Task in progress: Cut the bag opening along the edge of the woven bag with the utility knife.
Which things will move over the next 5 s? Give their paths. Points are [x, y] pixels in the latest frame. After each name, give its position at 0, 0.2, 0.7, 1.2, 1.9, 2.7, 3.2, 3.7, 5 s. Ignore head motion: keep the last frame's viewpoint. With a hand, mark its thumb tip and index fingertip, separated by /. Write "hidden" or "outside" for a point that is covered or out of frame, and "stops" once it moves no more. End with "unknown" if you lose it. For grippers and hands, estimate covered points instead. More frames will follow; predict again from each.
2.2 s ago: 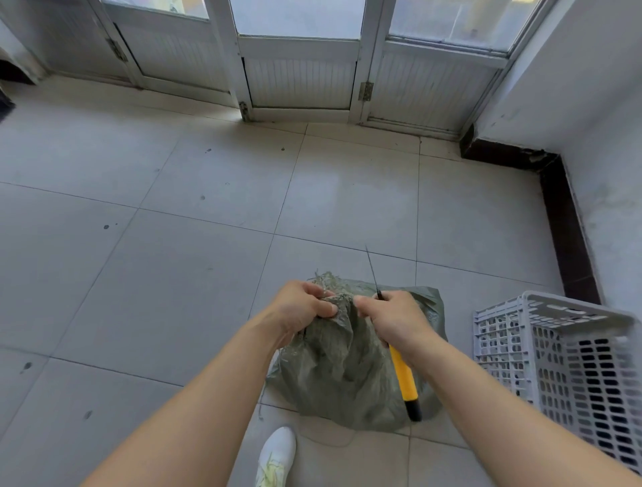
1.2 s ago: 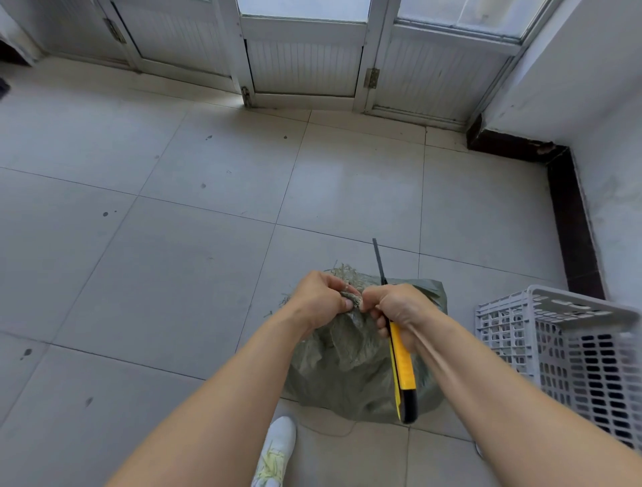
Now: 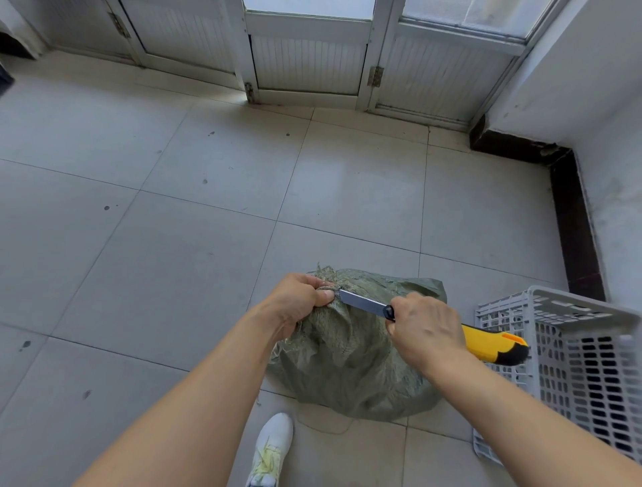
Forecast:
green woven bag: [353, 354] [353, 356] [353, 359] [351, 362] [362, 366] [418, 365] [472, 417] outside outside
yellow utility knife: [463, 337] [464, 338] [418, 370] [402, 346] [438, 346] [499, 362] [589, 377] outside outside
left hand: [330, 297]/[336, 297] [332, 300]/[338, 298] [351, 308]/[338, 298] [343, 313]/[346, 283] [375, 303]/[382, 286] [420, 318]/[433, 338] [575, 187]/[576, 231] [533, 172]/[547, 190] [580, 297]/[579, 308]
right hand: [386, 300]/[389, 301] [387, 298]/[390, 299] [377, 318]/[382, 325] [343, 286]/[357, 308] [374, 274]/[380, 297] [458, 300]/[464, 299] [549, 255]/[538, 277] outside outside

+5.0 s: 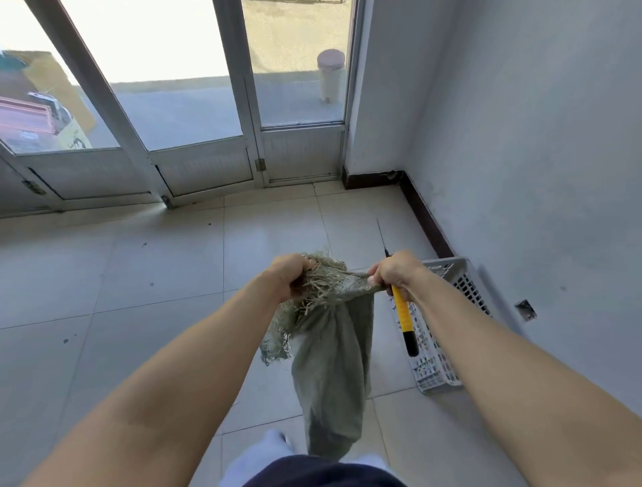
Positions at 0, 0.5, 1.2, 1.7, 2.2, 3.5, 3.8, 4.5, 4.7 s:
green woven bag: [331, 351] [329, 349] [342, 346] [353, 355] [351, 370] [346, 414] [363, 405] [360, 330] [359, 314]
yellow utility knife: [399, 301] [418, 307] [422, 298] [410, 316] [424, 363] [410, 351] [403, 350] [436, 287] [442, 285]
left hand: [313, 266]/[312, 269] [338, 264]/[332, 276] [325, 273]/[314, 271] [303, 301]/[293, 312] [333, 324]/[337, 321] [336, 278]/[340, 287] [367, 270]/[369, 273] [328, 220]/[335, 216] [354, 196]/[352, 204]
right hand: [373, 285]/[369, 282] [395, 275]/[393, 276] [407, 258]/[413, 260] [384, 300]/[380, 300] [395, 355]/[383, 352] [373, 334]/[366, 329] [369, 305]/[365, 315] [410, 252]/[408, 254] [423, 247]/[419, 248]

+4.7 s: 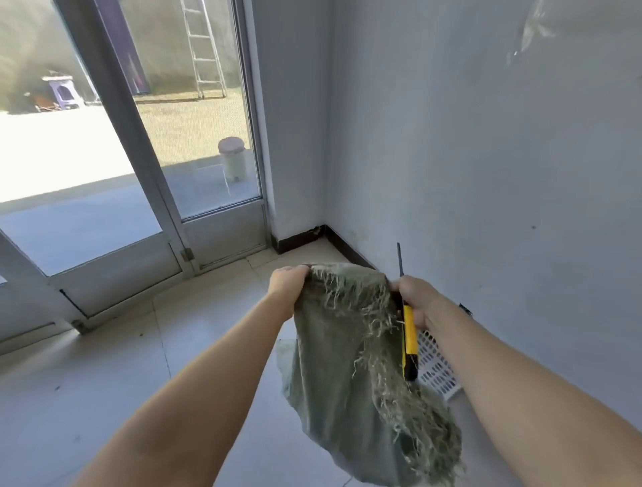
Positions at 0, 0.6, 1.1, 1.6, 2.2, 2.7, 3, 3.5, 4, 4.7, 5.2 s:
green woven bag: [353, 374] [349, 363] [352, 372] [379, 366] [389, 350] [381, 337] [357, 344] [338, 334] [328, 324] [363, 322] [339, 320]
yellow utility knife: [408, 321] [408, 318] [390, 325] [436, 330] [431, 326] [422, 311] [397, 322] [399, 333] [389, 307] [428, 313] [410, 307]
left hand: [314, 270]/[314, 277] [341, 272]/[311, 263] [354, 299]/[358, 297] [377, 300]/[372, 292] [405, 269]/[400, 273] [387, 261]/[381, 263] [398, 280]/[398, 286] [384, 260]/[391, 280] [365, 279]/[363, 284] [386, 262]/[389, 274] [366, 292]/[367, 292]
right hand: [383, 295]/[379, 297] [392, 284]/[388, 289] [376, 295]/[370, 295] [426, 302]/[426, 303] [401, 287]/[398, 297] [413, 275]/[408, 280] [391, 298]/[389, 295] [382, 301]/[386, 300] [379, 280]/[381, 283] [428, 285]/[431, 289] [414, 284]/[421, 286]

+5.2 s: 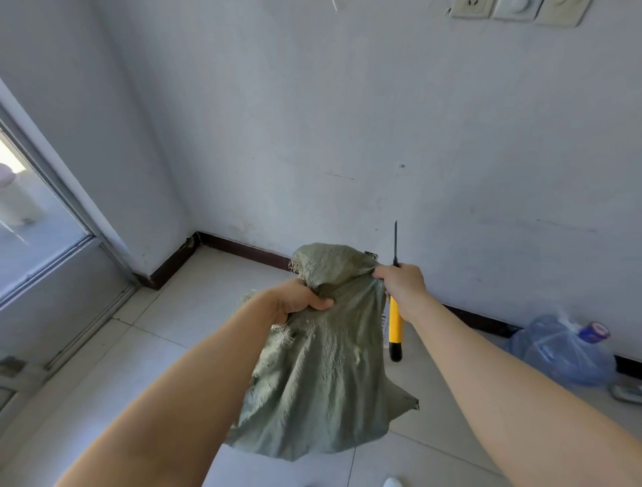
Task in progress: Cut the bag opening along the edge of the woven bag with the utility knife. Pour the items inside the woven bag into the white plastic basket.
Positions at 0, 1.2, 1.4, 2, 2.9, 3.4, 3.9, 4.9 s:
green woven bag: [321, 356] [303, 370] [310, 374] [333, 377] [342, 381] [335, 363] [362, 363] [410, 371]
yellow utility knife: [394, 306] [369, 332] [373, 340] [399, 388] [383, 427] stops
left hand: [331, 309]/[329, 306] [318, 295]/[315, 292] [310, 286]/[308, 286] [332, 316]/[334, 312] [359, 336]/[360, 330] [334, 303]/[328, 297] [293, 268]/[295, 268] [390, 267]/[395, 269]
right hand: [375, 276]/[386, 277] [352, 305]/[350, 301] [349, 317]/[356, 313] [391, 371]/[395, 363] [385, 367]/[385, 367] [372, 335]/[364, 332] [427, 282]/[414, 280] [493, 272]/[478, 261]

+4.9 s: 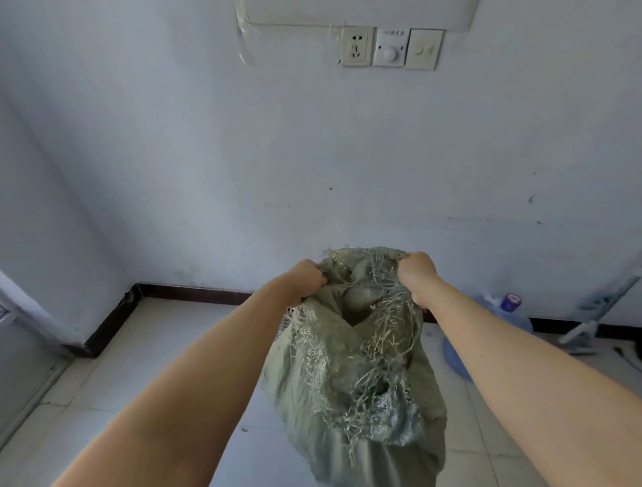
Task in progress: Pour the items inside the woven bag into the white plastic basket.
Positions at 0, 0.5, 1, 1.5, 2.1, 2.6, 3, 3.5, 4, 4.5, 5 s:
green woven bag: [356, 367] [325, 340] [312, 330] [308, 336] [286, 326] [287, 312] [299, 297] [300, 285] [291, 281] [292, 284] [292, 296]
left hand: [323, 279]/[327, 280] [272, 250]/[276, 254] [319, 273]/[327, 248] [313, 251]/[317, 248] [259, 254]/[247, 253] [239, 240]/[237, 239] [319, 245]/[313, 241] [304, 201]/[304, 207] [303, 247]/[304, 249] [305, 226]/[312, 230] [307, 236]/[307, 247]
right hand: [406, 267]/[395, 260] [390, 254]/[391, 249] [349, 240]/[354, 241] [326, 265]/[353, 258] [346, 255]/[360, 263] [352, 235]/[362, 238] [312, 208]/[315, 210] [317, 254]/[321, 261] [327, 239]/[321, 238] [310, 225]/[307, 245] unknown

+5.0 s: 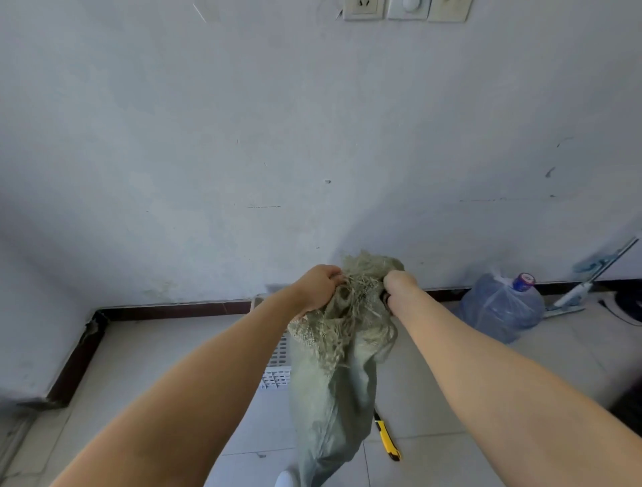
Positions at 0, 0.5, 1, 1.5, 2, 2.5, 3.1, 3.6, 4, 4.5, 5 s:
green woven bag: [336, 363] [361, 358] [373, 367] [385, 384] [388, 389] [391, 387] [388, 397] [386, 386] [378, 379] [357, 389] [342, 362]
left hand: [341, 276]/[340, 289] [358, 295]/[358, 304] [392, 288]/[378, 312] [392, 320]/[392, 331] [415, 326]/[410, 326] [394, 324]/[400, 331] [403, 329]/[398, 343] [400, 294]/[388, 308] [325, 299]/[322, 298] [330, 303]/[327, 309] [316, 307]/[287, 245]

